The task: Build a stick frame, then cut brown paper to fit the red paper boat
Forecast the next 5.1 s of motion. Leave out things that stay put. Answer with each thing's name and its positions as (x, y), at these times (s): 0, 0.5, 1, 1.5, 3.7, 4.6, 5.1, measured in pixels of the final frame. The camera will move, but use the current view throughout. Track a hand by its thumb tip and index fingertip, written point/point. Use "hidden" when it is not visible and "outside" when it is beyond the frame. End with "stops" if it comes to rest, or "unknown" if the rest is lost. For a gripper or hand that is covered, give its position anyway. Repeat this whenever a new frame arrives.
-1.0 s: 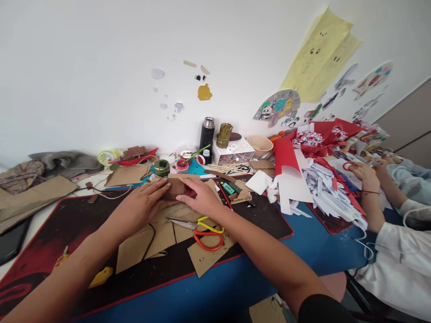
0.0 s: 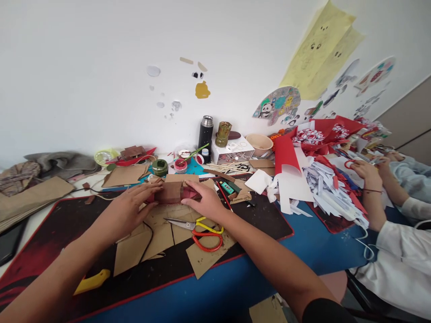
brown cardboard strip: (171, 192) (172, 193) (171, 194) (171, 194) (132, 196) (171, 193) (176, 220)
red paper boat: (186, 194) (186, 195) (185, 196) (184, 196) (84, 217) stops
left hand: (156, 201)/(164, 187) (164, 201)/(165, 188) (163, 202)/(166, 188) (165, 200)/(165, 186) (103, 206)/(117, 201) (159, 205)/(170, 205) (169, 231)/(171, 206)
right hand: (180, 201)/(182, 180) (184, 204)/(183, 186) (184, 203)/(183, 187) (184, 203)/(183, 186) (140, 208)/(134, 198) (193, 189)/(193, 196) (206, 191)/(199, 195)

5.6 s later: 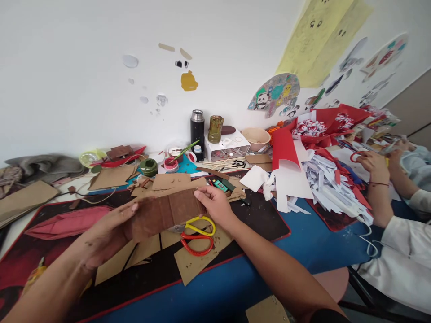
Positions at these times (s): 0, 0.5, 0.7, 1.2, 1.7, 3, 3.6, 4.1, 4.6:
brown cardboard strip: (162, 214) (149, 201) (138, 196) (139, 196) (146, 193) (114, 183) (127, 192) (126, 192) hidden
scissors with red and yellow handles: (192, 234) (192, 234) (187, 231) (183, 234) (179, 210) (176, 223) (171, 218) stops
left hand: (147, 202)/(153, 202) (150, 206)/(145, 204) (139, 200)/(133, 199) (135, 201)/(132, 196) (137, 198)/(139, 186) (110, 189)/(107, 182) (121, 197)/(119, 187) (123, 197)/(120, 188) unknown
right hand: (191, 192)/(194, 197) (188, 199)/(189, 199) (187, 230)/(189, 219) (195, 246)/(191, 237) (183, 222)/(186, 211) (162, 226)/(159, 223) (154, 217)/(155, 217) stops

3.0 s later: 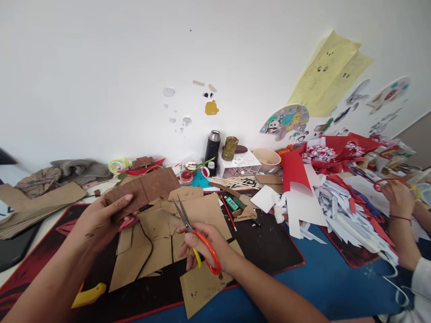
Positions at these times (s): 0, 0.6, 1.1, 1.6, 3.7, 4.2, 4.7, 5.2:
brown cardboard strip: (143, 191) (152, 200) (151, 200) hidden (151, 207) (153, 208) (154, 207) (158, 211)
scissors with red and yellow handles: (193, 235) (189, 230) (187, 229) (186, 229) (189, 230) (190, 229) (193, 229) (194, 231)
left hand: (142, 196)/(136, 190) (149, 205)/(144, 195) (150, 204)/(145, 196) unknown
right hand: (183, 236)/(175, 234) (176, 227)/(172, 228) (174, 227)/(171, 229) (173, 228)/(171, 228) (174, 225)/(175, 233) (176, 226)/(184, 237) stops

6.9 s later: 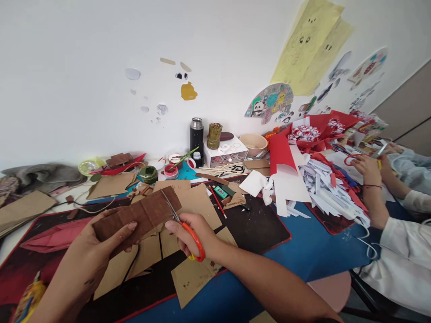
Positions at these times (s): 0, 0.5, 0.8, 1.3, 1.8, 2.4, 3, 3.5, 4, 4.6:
brown cardboard strip: (138, 218) (138, 219) (134, 218) (111, 212) (113, 215) (115, 219) (125, 225) (142, 220) (154, 219) (160, 212)
scissors with red and yellow handles: (182, 227) (183, 228) (187, 217) (197, 235) (180, 251) stops
small brown cardboard offcut: hidden hidden (173, 209) (173, 209) (173, 209) (171, 211) (182, 188) hidden hidden hidden
left hand: (148, 219)/(134, 212) (148, 220)/(139, 211) (145, 220)/(131, 207) (122, 217)/(108, 211) unknown
right hand: (164, 224)/(178, 234) (167, 228)/(179, 237) (172, 217)/(181, 226) (183, 248)/(194, 238) (179, 258)/(183, 246) (168, 225)/(185, 217) (176, 194)/(188, 199) (183, 196)/(184, 208) (178, 206)/(186, 212) (185, 205)/(191, 213)

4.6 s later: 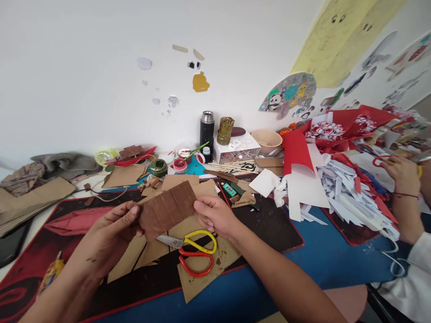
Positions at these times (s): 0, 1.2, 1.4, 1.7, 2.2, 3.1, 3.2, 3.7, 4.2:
brown cardboard strip: (168, 209) (169, 219) (166, 219) (151, 211) (161, 228) (211, 196) (212, 195) (232, 183) (209, 179)
red paper boat: (79, 222) (79, 222) (79, 222) (79, 222) (79, 222) (106, 211) (138, 207) (183, 194) (178, 195)
right hand: (192, 203)/(198, 211) (191, 204)/(194, 214) (188, 203)/(191, 214) (182, 215)/(185, 204) (167, 229)/(180, 234) (210, 196)/(218, 210) (210, 195)/(217, 209) (232, 186)/(238, 201) (209, 183)/(216, 194)

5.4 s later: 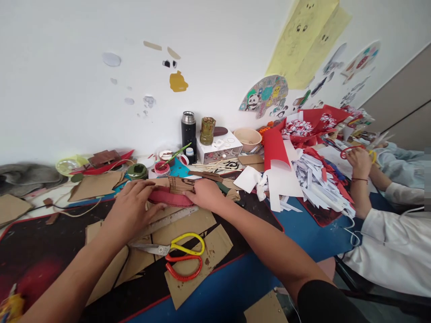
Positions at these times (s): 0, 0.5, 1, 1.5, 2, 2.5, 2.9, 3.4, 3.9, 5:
brown cardboard strip: (176, 186) (173, 186) (172, 188) (171, 187) (170, 187) (171, 186) (176, 187) (179, 192) (178, 193) (179, 198)
left hand: (164, 201)/(162, 188) (168, 209)/(175, 206) (168, 216)/(173, 219) (172, 209)/(172, 211) (172, 210)/(174, 213) (171, 211)/(175, 211) (164, 178)/(168, 169) (170, 191)/(174, 180) (168, 196)/(175, 180) (168, 210)/(168, 181)
right hand: (184, 192)/(193, 191) (185, 193)/(189, 185) (184, 195)/(189, 189) (185, 194)/(192, 188) (182, 195)/(188, 190) (183, 193)/(188, 186) (184, 193)/(188, 188) (188, 194)/(188, 189) (191, 195)/(187, 190) (183, 203)/(183, 188)

